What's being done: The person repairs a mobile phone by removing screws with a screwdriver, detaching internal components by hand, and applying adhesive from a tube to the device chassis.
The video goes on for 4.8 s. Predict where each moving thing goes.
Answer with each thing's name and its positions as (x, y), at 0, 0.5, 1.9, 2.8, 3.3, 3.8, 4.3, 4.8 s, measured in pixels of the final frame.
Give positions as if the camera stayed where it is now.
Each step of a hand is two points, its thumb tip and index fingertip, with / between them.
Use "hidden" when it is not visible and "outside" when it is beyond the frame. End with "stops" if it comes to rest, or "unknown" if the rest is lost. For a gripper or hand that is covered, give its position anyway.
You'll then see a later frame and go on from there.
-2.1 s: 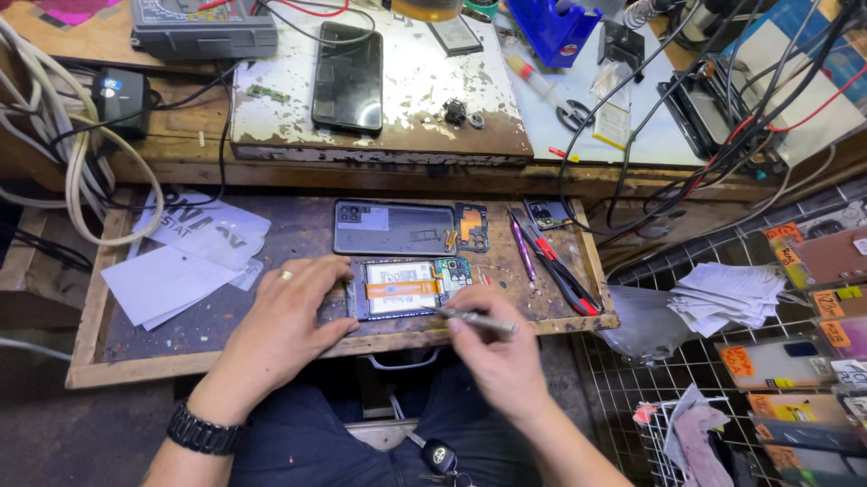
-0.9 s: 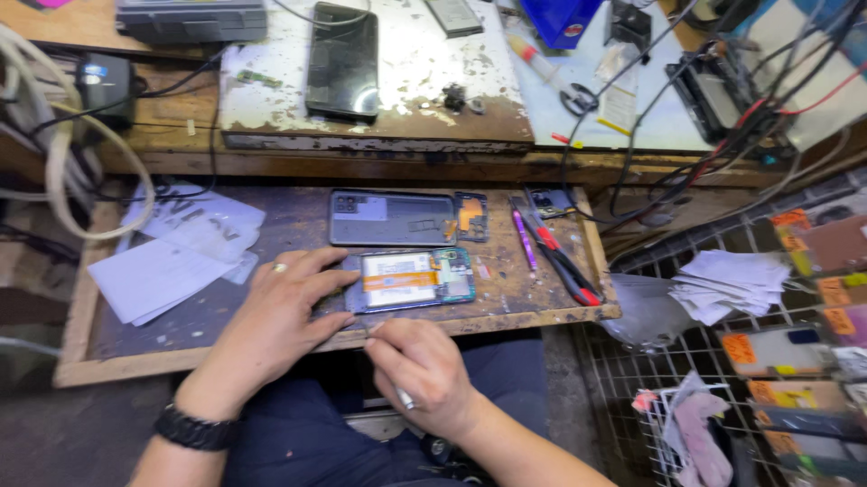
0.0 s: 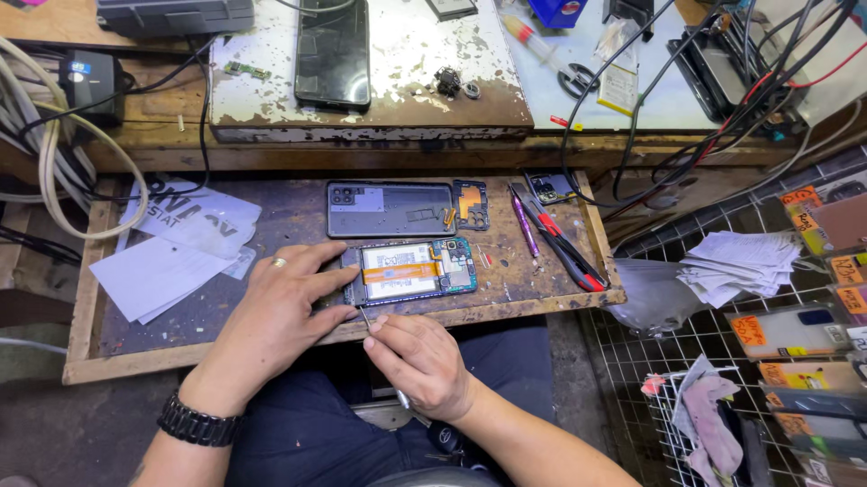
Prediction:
opened phone chassis with white battery: (410, 271) (406, 267) (410, 273) (401, 303) (390, 302) (391, 290) stops
silver craft knife: (387, 368) (404, 336) (512, 275) (504, 259) stops
small dark speaker cover: (352, 276) (349, 271) hidden (308, 279) stops
left hand: (349, 314)/(353, 270) (350, 311)/(350, 269) (360, 308)/(344, 259) (385, 369)/(342, 310) (364, 373)/(361, 336) (377, 363)/(369, 332) stops
right hand: (379, 358)/(370, 340) (394, 336)/(381, 310) (481, 287)/(507, 244) (441, 304)/(450, 272) (411, 276)/(408, 251) (436, 351)/(433, 335) (425, 357)/(405, 343) (417, 352)/(407, 347)

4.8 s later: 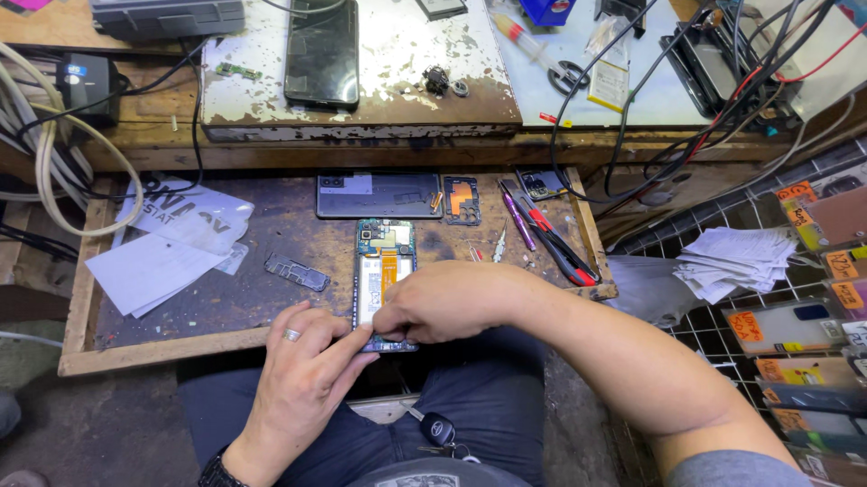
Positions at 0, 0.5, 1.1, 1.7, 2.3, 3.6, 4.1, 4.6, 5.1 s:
opened phone chassis with white battery: (386, 280) (382, 278) (385, 284) (379, 279) (381, 280) (398, 195) (389, 198) (381, 202) (389, 204)
orange flex ribbon cable: (389, 273) (389, 273) (389, 273) (389, 273) (389, 273) hidden hidden hidden (405, 208)
left hand: (369, 360)/(367, 326) (370, 357)/(363, 331) (368, 360)/(363, 325) (366, 357)/(364, 323) (368, 355)/(366, 323) (381, 175)/(371, 173) (380, 174)/(372, 173) stops
right hand: (413, 343)/(403, 339) (408, 338)/(390, 341) (416, 340)/(414, 315) (405, 324)/(405, 310) (408, 324)/(408, 315) (425, 209)/(432, 186) (412, 201)/(395, 179) (415, 195)/(386, 182) (417, 236)/(414, 223)

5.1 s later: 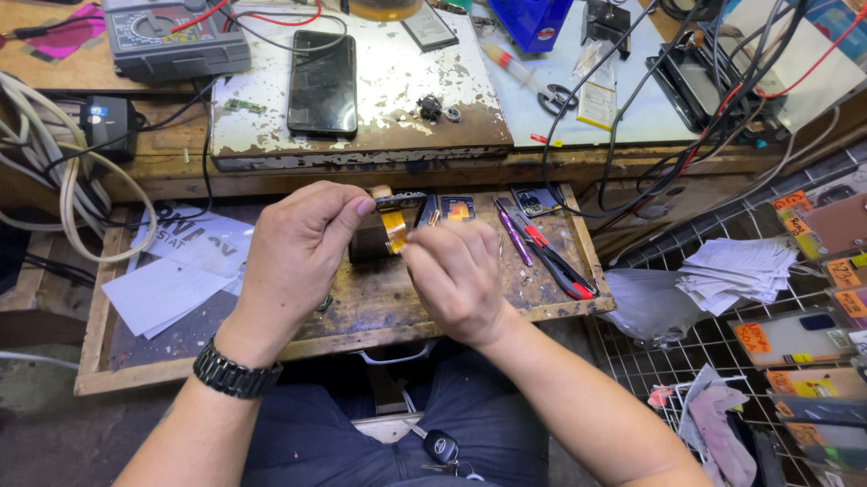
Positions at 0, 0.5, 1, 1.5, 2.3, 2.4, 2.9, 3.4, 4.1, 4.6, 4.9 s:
opened phone chassis with white battery: (382, 226) (386, 227) (389, 281) (389, 307) stops
orange flex ribbon cable: (394, 230) (398, 268) (596, 258) (507, 115) (514, 109) stops
left hand: (366, 199)/(362, 198) (369, 206)/(363, 205) (382, 312)/(369, 288) (381, 389)/(380, 353) (369, 400)/(381, 364) (373, 397)/(381, 362) (374, 400)/(383, 367) (372, 402)/(384, 367) (373, 398)/(382, 367) (381, 397)/(382, 368) (398, 392)/(383, 355)
right hand: (410, 256)/(406, 244) (427, 331)/(421, 313) (600, 269)/(608, 257) (522, 140)/(524, 136) (444, 312)/(441, 298) (435, 336)/(431, 319) (429, 360)/(425, 338) (428, 360)/(425, 338) (430, 360)/(426, 339) (434, 377)/(434, 349) (436, 387)/(441, 365)

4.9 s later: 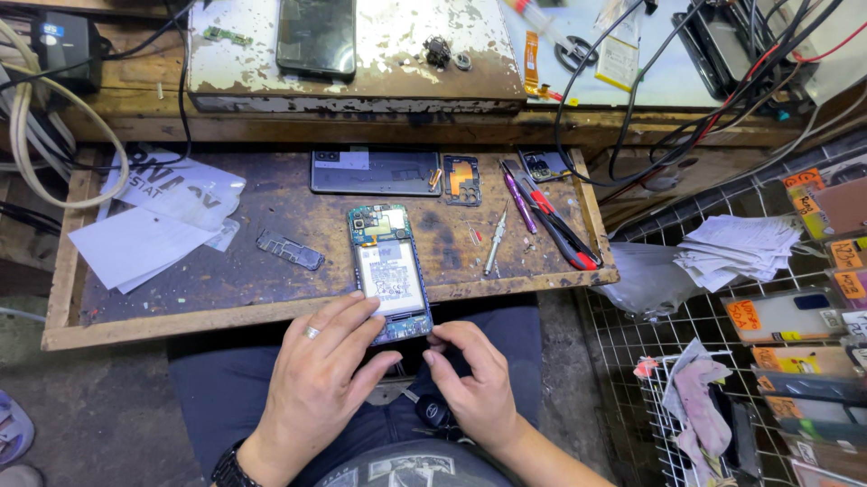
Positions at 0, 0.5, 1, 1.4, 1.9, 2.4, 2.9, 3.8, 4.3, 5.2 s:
silver craft knife: (496, 242) (496, 229) (476, 294) (468, 353) (466, 341) (484, 252) stops
purple screwdriver: (519, 200) (519, 200) (519, 200) (519, 200) (519, 200) (519, 200) (502, 174) (533, 174) (490, 356) (472, 367)
left hand: (391, 359)/(377, 321) (385, 336)/(374, 310) (385, 344)/(376, 312) (385, 340)/(379, 310) (383, 340)/(377, 310) (379, 342)/(375, 313) (394, 343)/(378, 319) stops
right hand: (430, 354)/(436, 333) (485, 249)/(501, 222) (486, 313)/(478, 279) (478, 368)/(463, 343) (482, 358)/(471, 330) (516, 248)/(510, 236) (515, 192)/(514, 192) (525, 189)/(532, 160) (455, 347)/(456, 329) (439, 352)/(436, 331)

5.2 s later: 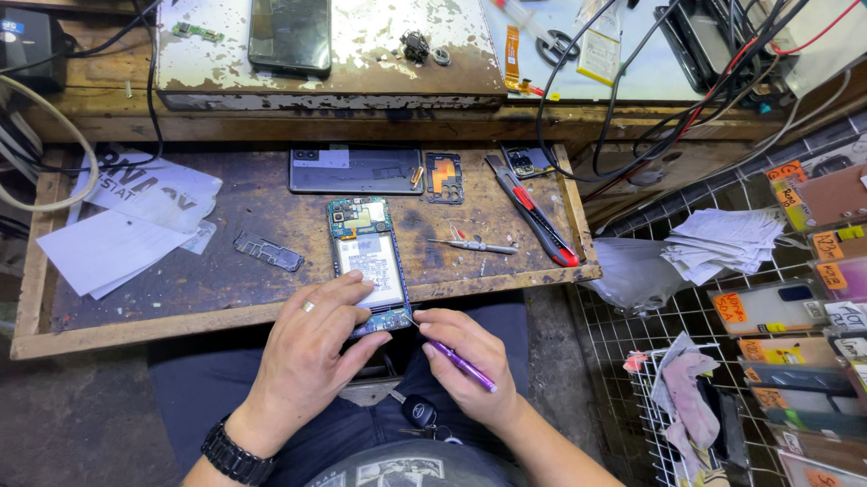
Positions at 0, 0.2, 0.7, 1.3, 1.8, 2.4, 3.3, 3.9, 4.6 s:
purple screwdriver: (459, 363) (453, 366) (459, 362) (451, 370) (464, 355) (444, 381) (438, 405) (434, 359) (449, 327)
small teal charging circuit board: (387, 319) (387, 319) (387, 319) (387, 319) (387, 319) (387, 319) (388, 313) (381, 317) (276, 269)
left hand: (383, 342)/(363, 318) (384, 340)/(363, 318) (383, 340)/(362, 317) (385, 339)/(366, 317) (383, 342)/(364, 317) (378, 339)/(366, 316) (375, 333)/(365, 316) (377, 331)/(372, 303) (260, 285)/(253, 273)
right hand: (428, 349)/(424, 328) (422, 347)/(422, 328) (427, 346)/(423, 327) (420, 348)/(421, 329) (434, 329)/(437, 308) (414, 356)/(417, 338) (407, 353)/(404, 341) (401, 333)/(399, 302) (420, 305)/(419, 276)

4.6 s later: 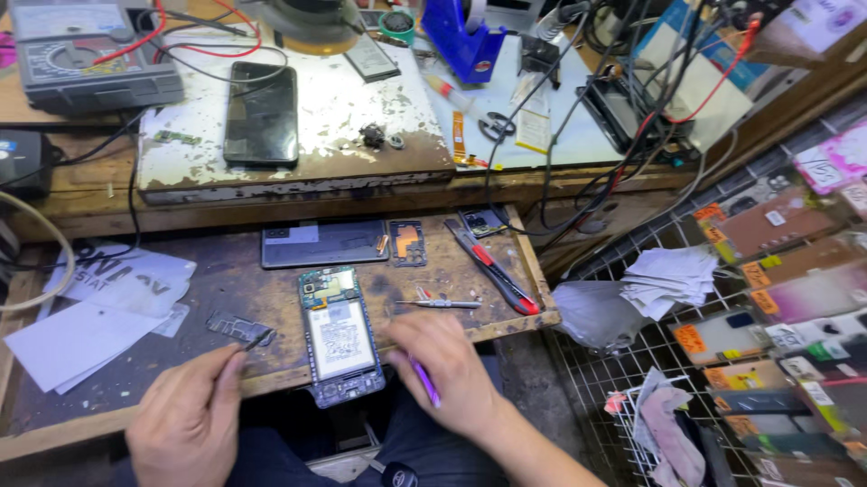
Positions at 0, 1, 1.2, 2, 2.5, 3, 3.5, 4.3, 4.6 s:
opened phone chassis with white battery: (340, 335) (343, 319) (341, 329) (338, 321) (358, 299) stops
purple screwdriver: (424, 379) (462, 273) stops
small teal charging circuit board: (255, 340) (238, 327) (239, 337) (247, 333) (252, 324) (268, 315) (294, 300) (347, 364) (339, 364)
small orange-handled brush: hidden hidden hidden hidden hidden hidden (493, 10) (377, 365) (382, 345)
left hand: (240, 356)/(233, 346) (240, 358)/(227, 345) (240, 365)/(232, 348) (240, 361)/(248, 339) (251, 347)/(256, 328) (246, 317)/(244, 295) (304, 339)/(297, 319) (349, 382)/(329, 348) (349, 386)/(330, 344)
right hand: (395, 360)/(391, 332) (339, 351)/(368, 286) (354, 348)/(373, 289) (363, 299)/(343, 287) (406, 217)/(398, 205) (430, 13)/outside (478, 26)/outside (395, 384)/(364, 352) (403, 373)/(374, 343)

